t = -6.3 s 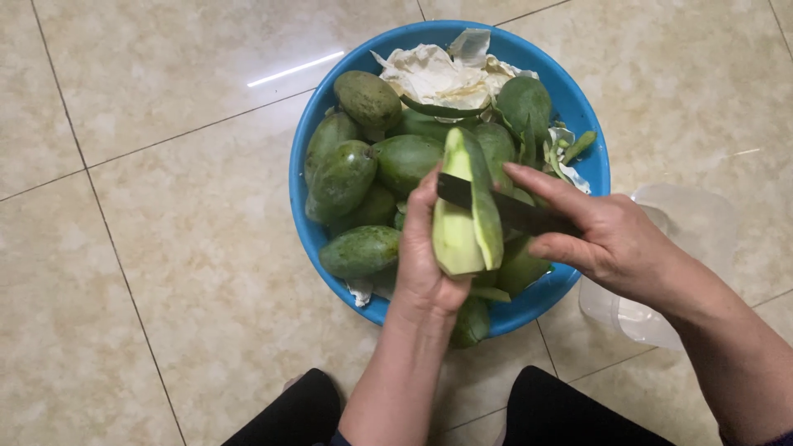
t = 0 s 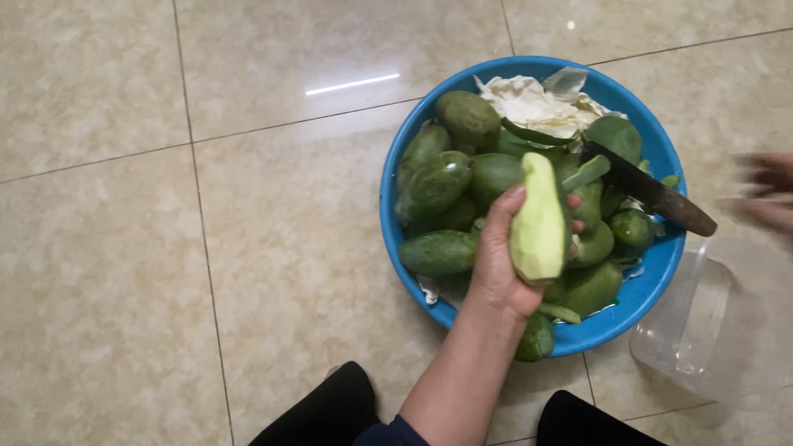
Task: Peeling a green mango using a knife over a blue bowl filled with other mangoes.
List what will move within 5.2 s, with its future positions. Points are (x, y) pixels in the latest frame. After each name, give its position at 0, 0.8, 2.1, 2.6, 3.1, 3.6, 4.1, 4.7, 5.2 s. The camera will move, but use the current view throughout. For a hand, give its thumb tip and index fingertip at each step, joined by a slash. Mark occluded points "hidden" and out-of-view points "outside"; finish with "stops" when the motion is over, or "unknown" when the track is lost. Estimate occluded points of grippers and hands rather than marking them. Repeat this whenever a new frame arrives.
green mango with pale flesh: (540, 219) (534, 217) (576, 231) (571, 235) (598, 253) (588, 268) (566, 247) (556, 230) (558, 231)
dark-bladed knife: (648, 188) (681, 197) (619, 303) (631, 293) (634, 249) (606, 200) (646, 260) (634, 329) (636, 321)
left hand: (519, 194)/(544, 178) (502, 190)/(548, 177) (547, 203)/(574, 181) (549, 204)/(572, 185) (579, 231)/(595, 194) (581, 237)/(590, 206) (545, 220)/(582, 180) (522, 201)/(572, 190) (525, 202)/(574, 193)
right hand: (732, 200)/(748, 156) (706, 201)/(735, 128) (619, 337)/(633, 248) (637, 329)/(641, 247) (635, 275)/(638, 201) (642, 235)/(607, 192) (653, 275)/(647, 216) (647, 380)/(636, 273) (642, 363)/(646, 266)

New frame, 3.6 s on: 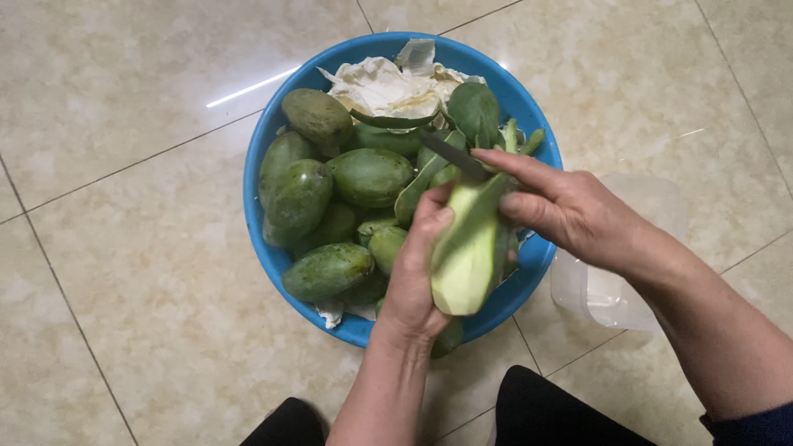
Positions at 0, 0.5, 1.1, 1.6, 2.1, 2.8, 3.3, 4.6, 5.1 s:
green mango with pale flesh: (470, 245) (448, 228) (439, 212) (440, 212) (445, 212) (446, 219) (448, 219) (438, 215) (440, 215)
dark-bladed knife: (477, 170) (537, 216) (534, 288) (533, 281) (534, 270) (525, 232) (522, 222) (534, 285) (528, 285)
left hand: (450, 218)/(463, 180) (419, 207)/(449, 155) (399, 190)/(445, 168) (400, 191)/(446, 171) (406, 191)/(422, 151) (415, 199)/(423, 170) (418, 200)/(431, 164) (402, 192)/(419, 160) (405, 194)/(417, 160)
right hand: (506, 201)/(478, 161) (540, 231)/(530, 173) (550, 336)/(525, 234) (545, 321)/(527, 227) (543, 310)/(528, 221) (531, 267)/(519, 191) (529, 255)/(508, 186) (544, 326)/(527, 222) (537, 319)/(525, 225)

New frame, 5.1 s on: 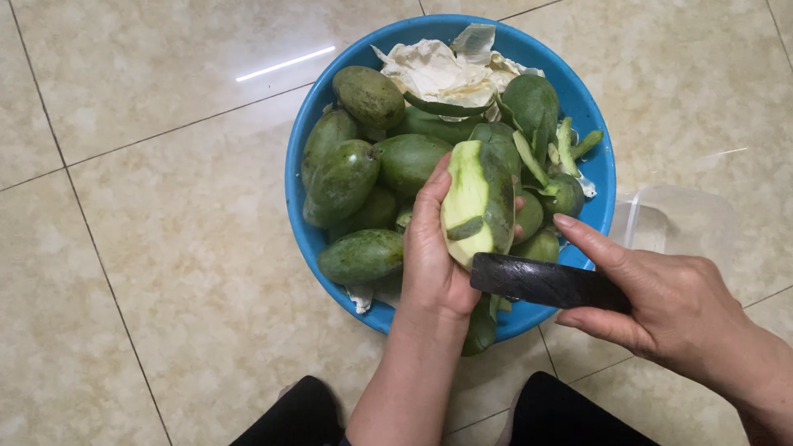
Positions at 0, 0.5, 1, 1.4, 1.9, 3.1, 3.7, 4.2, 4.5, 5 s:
green mango with pale flesh: (478, 206) (485, 206) (482, 204) (491, 210) (481, 201) (498, 204) (444, 184) (456, 191) (476, 202) (495, 213)
dark-bladed knife: (561, 286) (538, 236) (550, 215) (557, 205) (558, 219) (603, 172) (600, 250) (549, 287) (550, 267) (557, 238)
left hand: (446, 179)/(458, 146) (455, 183)/(452, 145) (464, 185)/(458, 150) (475, 194)/(473, 155) (462, 185)/(462, 144) (483, 189)/(477, 139) (399, 168)/(416, 129) (421, 167)/(450, 152) (444, 175)/(454, 145) (468, 183)/(484, 150)
right hand: (567, 322)/(566, 224) (540, 272)/(539, 184) (558, 254)/(545, 167) (561, 233)/(545, 165) (569, 252)/(549, 171) (623, 164)/(564, 124) (607, 245)/(562, 202) (553, 336)/(548, 229) (547, 302)/(565, 206) (559, 275)/(569, 179)

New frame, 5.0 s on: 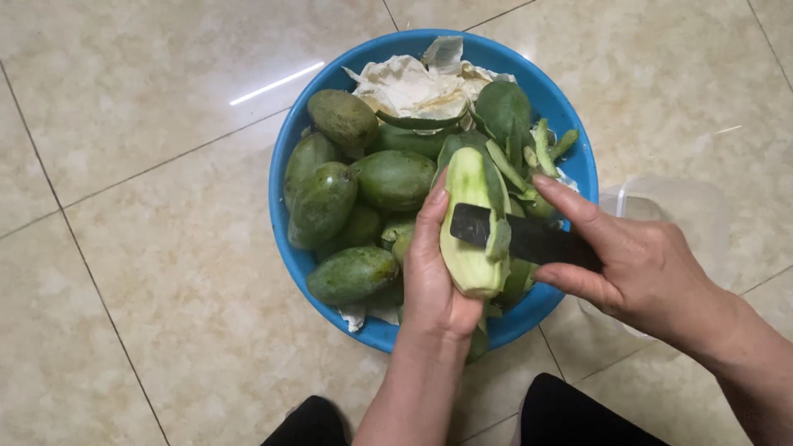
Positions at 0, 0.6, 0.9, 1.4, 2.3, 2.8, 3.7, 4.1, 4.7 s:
green mango with pale flesh: (475, 223) (480, 226) (486, 236) (500, 271) (493, 310) (460, 286) (499, 235) (490, 207) (579, 202)
dark-bladed knife: (539, 243) (555, 238) (554, 231) (553, 228) (590, 241) (548, 278) (614, 220) (621, 221) (737, 273)
left hand: (443, 197)/(460, 162) (457, 204)/(466, 171) (464, 217)/(470, 183) (478, 256)/(495, 210) (467, 291)/(503, 260) (460, 277)/(509, 248) (509, 256)/(496, 212) (438, 200)/(464, 163) (540, 172)/(587, 155)
right hand: (544, 280)/(545, 183) (559, 276)/(557, 180) (558, 263)/(550, 176) (562, 268)/(538, 184) (598, 228)/(521, 186) (563, 328)/(532, 219) (633, 201)/(553, 193) (624, 208)/(575, 158) (761, 275)/(725, 198)

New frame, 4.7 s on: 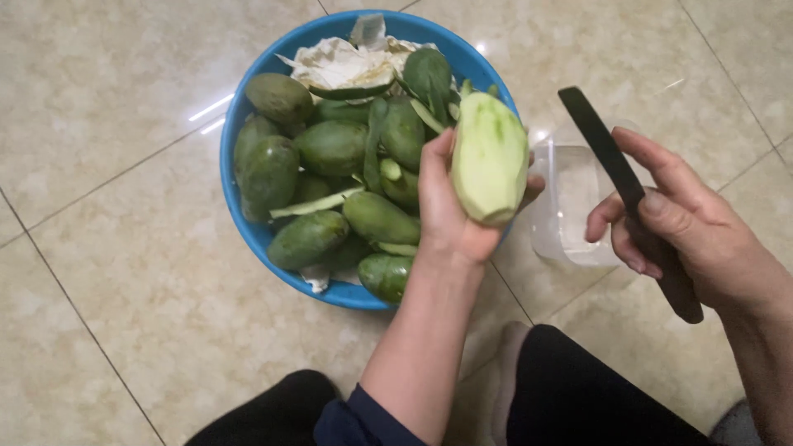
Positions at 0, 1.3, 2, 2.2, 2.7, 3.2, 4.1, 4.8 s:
green mango with pale flesh: (491, 159) (531, 213) (537, 223) (532, 221) (535, 221) (544, 224) (563, 239) (582, 247)
dark-bladed knife: (629, 198) (555, 258) (556, 279) (554, 277) (554, 265) (556, 257) (576, 252) (562, 205)
left hand: (449, 135)/(490, 114) (510, 182)/(537, 188) (522, 184)/(542, 176) (515, 187)/(532, 173) (515, 182)/(530, 164) (529, 177)/(529, 162) (544, 190)/(563, 175) (558, 199)/(571, 182)
right hand: (643, 193)/(613, 132) (573, 281)/(557, 213) (575, 301)/(564, 216) (567, 298)/(558, 216) (557, 285)/(556, 210) (562, 283)/(565, 212) (578, 281)/(580, 209) (591, 266)/(583, 214)

